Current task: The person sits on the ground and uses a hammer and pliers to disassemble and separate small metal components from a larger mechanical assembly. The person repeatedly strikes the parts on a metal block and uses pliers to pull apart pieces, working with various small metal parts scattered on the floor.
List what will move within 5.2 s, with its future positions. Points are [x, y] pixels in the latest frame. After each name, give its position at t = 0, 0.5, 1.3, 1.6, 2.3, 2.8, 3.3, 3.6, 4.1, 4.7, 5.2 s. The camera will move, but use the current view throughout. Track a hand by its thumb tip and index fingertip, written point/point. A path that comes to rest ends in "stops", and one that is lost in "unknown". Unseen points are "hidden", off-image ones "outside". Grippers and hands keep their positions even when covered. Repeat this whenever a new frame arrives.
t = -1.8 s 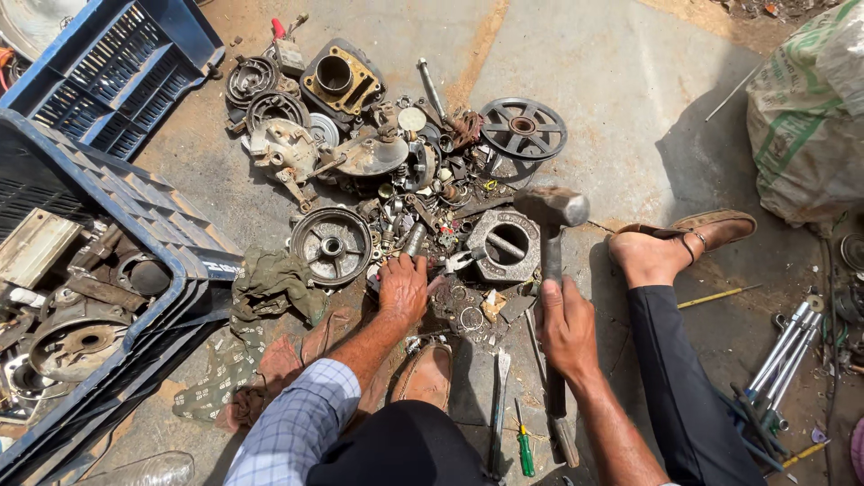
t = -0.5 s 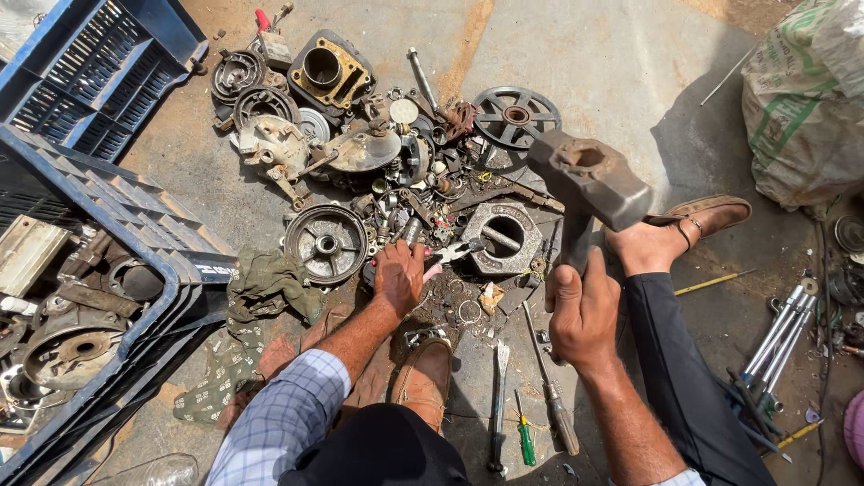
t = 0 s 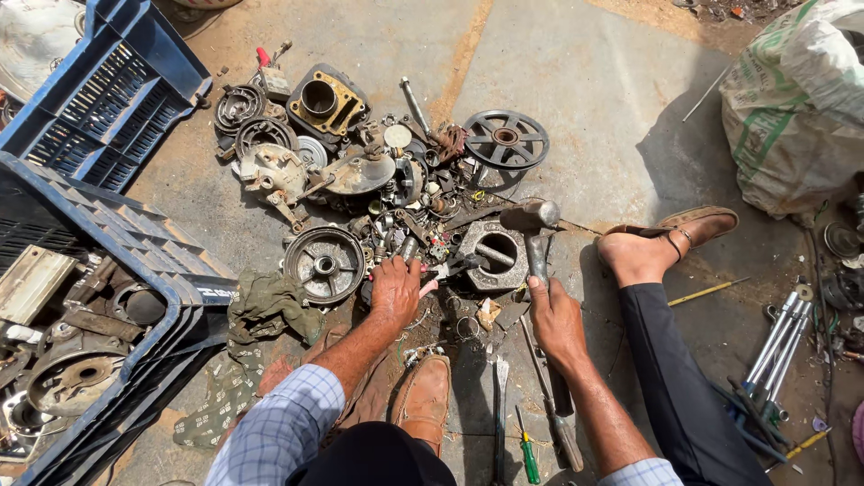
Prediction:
steel hammer: [537, 257] [493, 324] [541, 385] stops
red and pink handled pliers: [440, 271] [438, 273] [477, 321] [476, 328] [480, 332] [476, 325] [481, 341] [484, 345] [484, 334] [473, 343] [470, 343]
small metal component: [475, 261] [472, 264] [537, 326] [540, 330] [548, 327] [540, 324] [538, 322] [540, 324] [539, 314] [526, 319] [528, 317]
left hand: [410, 290]/[406, 264] [408, 289]/[404, 267] [463, 329]/[436, 293] [470, 338]/[438, 297] [455, 344]/[446, 305] [450, 329]/[441, 297] [454, 371]/[457, 328] [447, 383]/[456, 340] [460, 365]/[456, 327] [453, 391]/[454, 355] [453, 393]/[457, 353]
right hand: [534, 279]/[540, 298] [498, 342]/[504, 362] [531, 350]/[551, 331] [545, 331]/[538, 347] [556, 331]/[545, 354] [556, 327]/[538, 353] [545, 325]/[536, 346] [532, 336]/[545, 309] [556, 318]/[534, 317] [527, 329]/[531, 312] [550, 335]/[552, 329]

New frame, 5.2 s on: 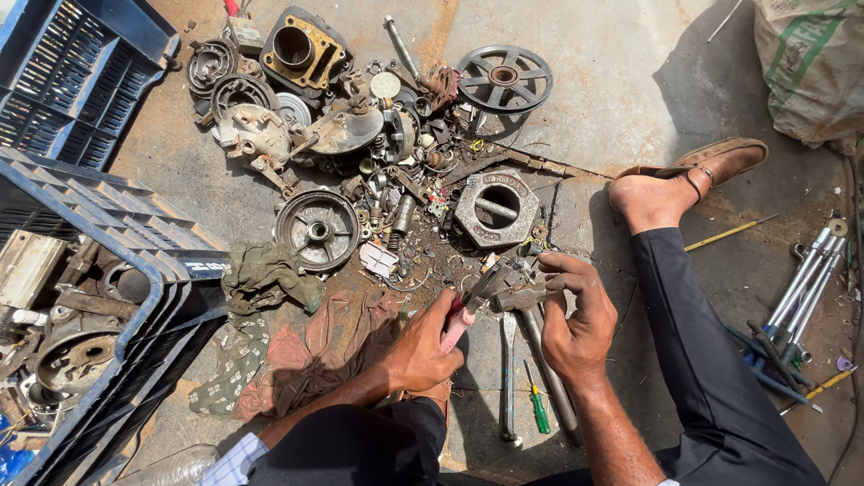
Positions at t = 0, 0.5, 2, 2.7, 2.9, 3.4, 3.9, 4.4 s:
steel hammer: [537, 340] [537, 340] [537, 340] [537, 340] [537, 340] [539, 343] [533, 341] [508, 245]
red and pink handled pliers: [471, 301] [474, 306] [467, 302] [466, 301] [455, 293] [438, 250] stops
small metal component: [529, 271] [524, 281] [531, 286] [526, 284] [503, 267] [469, 225] stops
left hand: [456, 352]/[459, 312] [456, 352]/[460, 303] [450, 325]/[451, 274] [446, 323]/[443, 277] [432, 319]/[433, 280] [418, 286]/[415, 250] [426, 276]/[420, 248] [426, 276]/[414, 249]
right hand: [554, 289]/[555, 284] [527, 293]/[524, 267] [537, 291]/[528, 274] [529, 291]/[523, 272] [534, 293]/[540, 263] [538, 362]/[563, 354] [522, 347]/[524, 347] [502, 291]/[525, 243]

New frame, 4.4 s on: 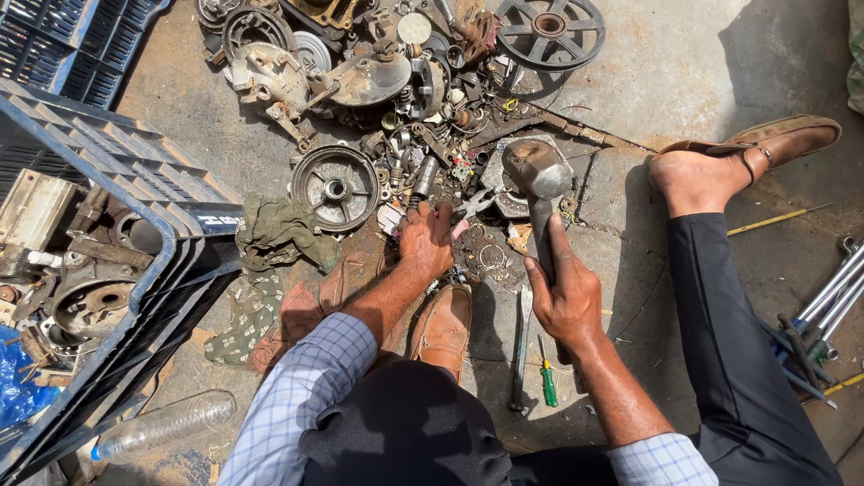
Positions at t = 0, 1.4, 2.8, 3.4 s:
steel hammer: [544, 223] [557, 221] [545, 315] [545, 315]
red and pink handled pliers: [462, 213] [444, 224] [431, 252] [450, 246]
small metal component: [493, 194] hidden hidden [493, 275]
left hand: [444, 242]/[433, 213] [430, 234]/[426, 216] [420, 294]/[410, 253] [489, 280]/[473, 247]
right hand: [527, 267]/[557, 218] [557, 244]/[569, 210] [495, 201]/[498, 190] [488, 288]/[498, 273]

